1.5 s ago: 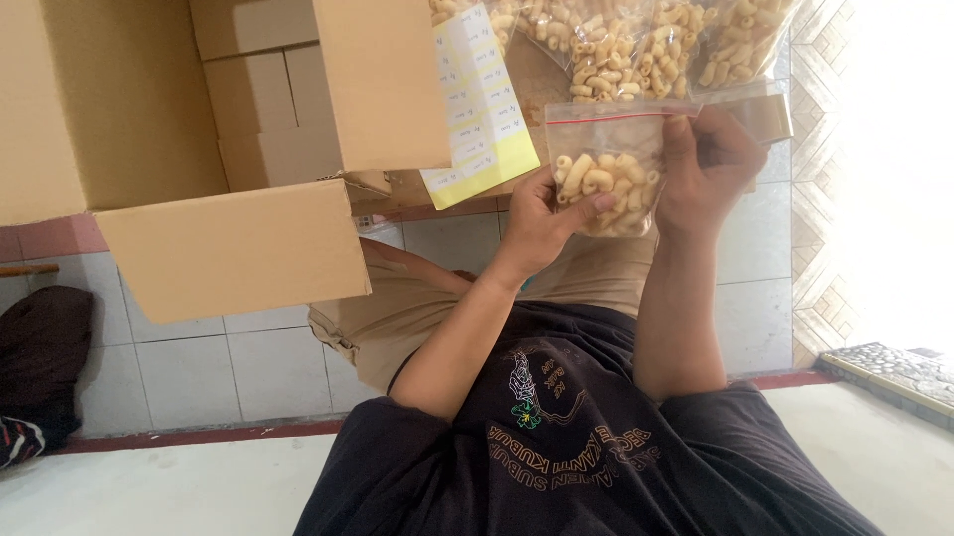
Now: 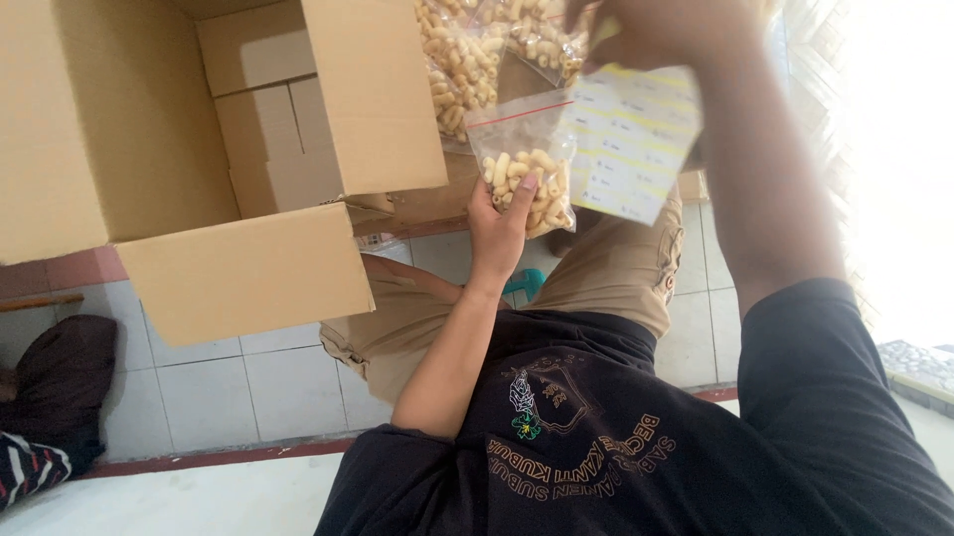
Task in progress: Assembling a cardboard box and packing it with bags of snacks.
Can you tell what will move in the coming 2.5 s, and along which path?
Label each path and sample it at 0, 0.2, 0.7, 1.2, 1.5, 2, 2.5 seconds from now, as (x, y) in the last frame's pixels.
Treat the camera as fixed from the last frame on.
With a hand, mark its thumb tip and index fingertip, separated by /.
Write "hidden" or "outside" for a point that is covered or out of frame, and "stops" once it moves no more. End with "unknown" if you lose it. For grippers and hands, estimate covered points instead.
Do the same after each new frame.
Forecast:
small zip bag of macaroni snacks: (523, 167) (522, 176) (531, 181) (528, 177) (524, 175) (506, 168) (503, 161)
yellow sheets of white price labels: (634, 134) (604, 104) (559, 117) (564, 110) stops
left hand: (534, 180)/(524, 170) (528, 180)/(519, 171) (535, 180)/(530, 173) (529, 176)/(522, 166) (527, 178)/(521, 169) (512, 173)/(503, 164) (504, 165)/(496, 154)
right hand: (582, 66)/(558, 33) (558, 59)/(524, 54) (521, 64)/(511, 24) (589, 146)/(645, 102) (619, 117)/(642, 91) (651, 99)/(662, 69) (579, 90)/(588, 65)

